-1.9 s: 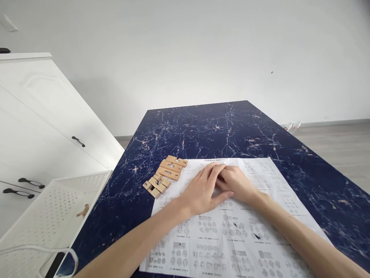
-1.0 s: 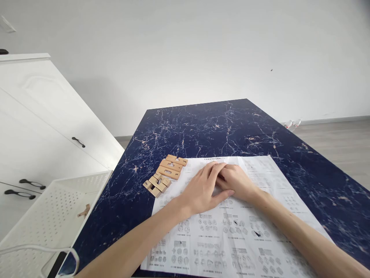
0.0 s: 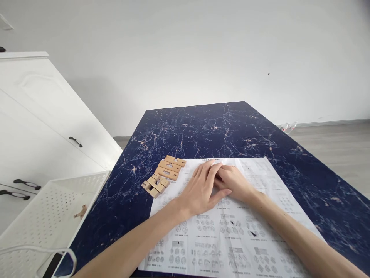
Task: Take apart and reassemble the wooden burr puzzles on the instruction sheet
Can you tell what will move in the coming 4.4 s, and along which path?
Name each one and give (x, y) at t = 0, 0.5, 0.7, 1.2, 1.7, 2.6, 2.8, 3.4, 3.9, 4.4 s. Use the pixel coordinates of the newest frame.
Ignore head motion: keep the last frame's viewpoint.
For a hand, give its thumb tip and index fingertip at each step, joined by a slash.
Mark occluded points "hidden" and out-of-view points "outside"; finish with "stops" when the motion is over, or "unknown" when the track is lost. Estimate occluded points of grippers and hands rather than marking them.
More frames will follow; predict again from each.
flat notched wooden puzzle piece: (175, 161) (175, 161) (175, 161) (175, 161) (175, 161) (175, 161) (175, 161) (177, 162) (180, 160) (198, 167)
flat notched wooden puzzle piece: (169, 167) (169, 167) (169, 167) (169, 167) (169, 167) (169, 167) (169, 167) (174, 167) (176, 165) (197, 175)
left hand: (232, 193)/(225, 164) (212, 170)/(199, 151) (211, 170)/(195, 151) (206, 167)/(192, 153) (204, 166)/(194, 155) (209, 179)/(201, 162) (209, 180)/(201, 163) (208, 177)/(197, 158) (204, 172)/(195, 156) (205, 171)/(195, 157)
right hand: (213, 175)/(216, 183) (212, 173)/(209, 179) (212, 172)/(213, 180) (209, 172)/(210, 178) (209, 168)/(207, 174) (209, 168)/(210, 176) (209, 168)/(210, 176) (210, 169)/(210, 176) (211, 170)/(209, 175) (212, 167)/(212, 172)

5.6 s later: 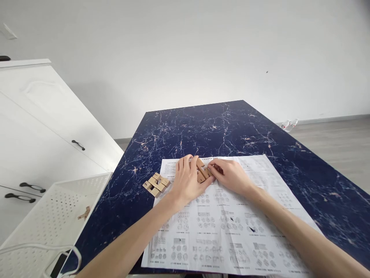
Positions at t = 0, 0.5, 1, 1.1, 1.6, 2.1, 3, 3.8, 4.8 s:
flat wooden puzzle piece with oval slot: hidden hidden hidden hidden hidden hidden (201, 176) (199, 169) (191, 163)
flat notched wooden puzzle piece: (203, 168) (207, 170) (215, 176) (215, 176) (214, 175) (213, 173) (212, 170) (213, 162) (202, 167)
flat notched wooden puzzle piece: (200, 176) (202, 177) (208, 180) (208, 180) (205, 176) stops
left hand: (212, 177)/(200, 159) (218, 183)/(208, 160) (226, 190)/(216, 160) (226, 190)/(216, 161) (224, 194)/(213, 157) (224, 198)/(212, 157) (224, 192)/(211, 156) (199, 155)/(203, 152) (182, 150)/(196, 152)
right hand: (211, 166)/(211, 173) (211, 166)/(210, 171) (215, 160)/(214, 164) (214, 161)/(214, 165) (211, 169)/(211, 164) (212, 169)/(211, 162) (213, 172)/(211, 163) (213, 164)/(212, 161) (206, 166)/(214, 180)

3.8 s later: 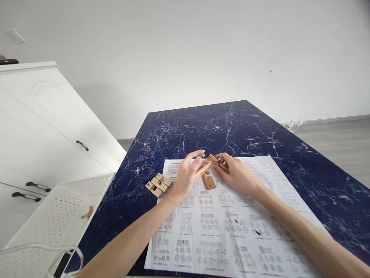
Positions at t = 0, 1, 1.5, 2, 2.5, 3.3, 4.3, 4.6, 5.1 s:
flat wooden puzzle piece with oval slot: (202, 170) (194, 163) (197, 160) (197, 162) (199, 167) (207, 160) (210, 164) (211, 165) (214, 168)
flat notched wooden puzzle piece: (217, 162) (205, 169) (206, 168) (206, 169) (205, 168) (214, 164) (217, 164) (218, 165) (213, 166)
left hand: (203, 156)/(206, 152) (185, 150)/(199, 153) (194, 154)/(202, 154) (202, 159)/(202, 155) (215, 171)/(203, 154) (210, 167)/(207, 148) (219, 180)/(209, 152) (220, 179)/(210, 152) (222, 184)/(212, 154)
right hand: (216, 164)/(215, 161) (210, 167)/(217, 181) (210, 165)/(217, 180) (210, 165)/(215, 181) (211, 165)/(213, 178) (218, 160)/(221, 173) (219, 160)/(227, 174) (219, 159)/(228, 175) (218, 159)/(229, 180)

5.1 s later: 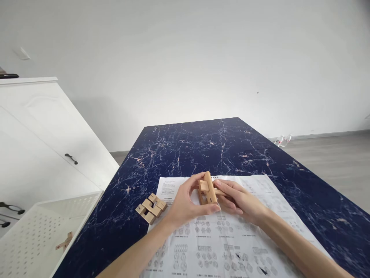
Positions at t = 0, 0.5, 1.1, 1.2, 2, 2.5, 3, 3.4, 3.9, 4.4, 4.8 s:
flat wooden puzzle piece with oval slot: (211, 190) (212, 190) (213, 191) (213, 191) (208, 190) (207, 190) (196, 179) (195, 179) (196, 182) (202, 187) (204, 190)
flat notched wooden puzzle piece: (210, 188) (212, 189) (211, 190) (211, 190) (210, 188) (213, 190) (203, 177) (202, 182) (202, 189) (206, 201) (206, 203)
flat notched wooden puzzle piece: (204, 199) (204, 199) (204, 199) (204, 199) (204, 199) (204, 199) (204, 199) (207, 200) (214, 194) (209, 176) (214, 183)
left hand: (220, 209)/(209, 174) (225, 213)/(209, 174) (224, 215)/(210, 175) (223, 215)/(210, 175) (205, 179)/(204, 192) (205, 178)/(206, 189) (192, 171)/(196, 181) (192, 170)/(193, 181) (193, 171)/(194, 182) (200, 176)/(203, 190) (202, 177)/(205, 189)
right hand: (215, 181)/(227, 204) (216, 177)/(216, 197) (214, 178)/(212, 195) (214, 178)/(211, 194) (211, 181)/(218, 198) (204, 191)/(209, 194) (211, 181)/(216, 193) (208, 204)/(211, 202) (210, 194)/(210, 194) (213, 179)/(213, 180) (218, 176)/(211, 182)

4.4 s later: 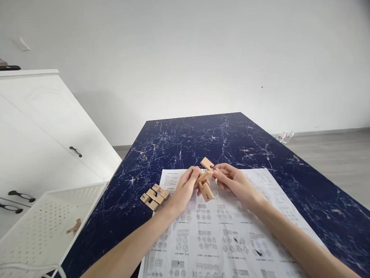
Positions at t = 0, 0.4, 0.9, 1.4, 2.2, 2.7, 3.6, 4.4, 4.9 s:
flat wooden puzzle piece with oval slot: (202, 178) (204, 180) (201, 183) (201, 185) (200, 186) (201, 189) (202, 179) (199, 180) (203, 177)
flat notched wooden puzzle piece: (206, 190) (206, 192) (205, 194) (206, 196) (205, 196) (205, 198) (206, 196) (204, 196) (209, 190)
flat notched wooden puzzle piece: (210, 166) (214, 172) (214, 179) (213, 179) (209, 178) (205, 184) (200, 185) (197, 189) (203, 185)
left hand: (201, 167)/(203, 180) (203, 168)/(206, 180) (206, 170)/(201, 184) (207, 171)/(205, 184) (205, 171)/(205, 183) (205, 173)/(203, 185) (200, 168)/(209, 175) (197, 165)/(205, 177) (182, 161)/(194, 166)
right hand: (213, 170)/(213, 172) (218, 168)/(211, 173) (216, 172)/(211, 178) (216, 172)/(211, 177) (215, 171)/(212, 178) (211, 176)/(208, 183) (207, 183)/(208, 184) (208, 185)/(208, 197) (213, 177)/(220, 190)

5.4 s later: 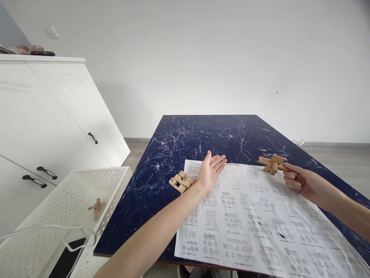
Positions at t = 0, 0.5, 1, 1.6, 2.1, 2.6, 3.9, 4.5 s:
flat wooden puzzle piece with oval slot: (258, 164) (285, 165) (288, 163) stops
flat notched wooden puzzle piece: (259, 171) (282, 168) stops
flat notched wooden puzzle piece: (259, 168) (284, 167) (287, 165) stops
bunch of thick notched wooden blocks: (182, 182) (182, 182) (182, 182) (182, 182) (186, 179) (187, 177) (246, 185) (241, 180)
left hand: (210, 151)/(219, 155) (213, 151)/(221, 155) (221, 152)/(229, 158) (205, 177)/(197, 158) (197, 187)/(182, 166) (197, 181)/(187, 165) (260, 210)/(258, 167) (243, 196)/(237, 164)

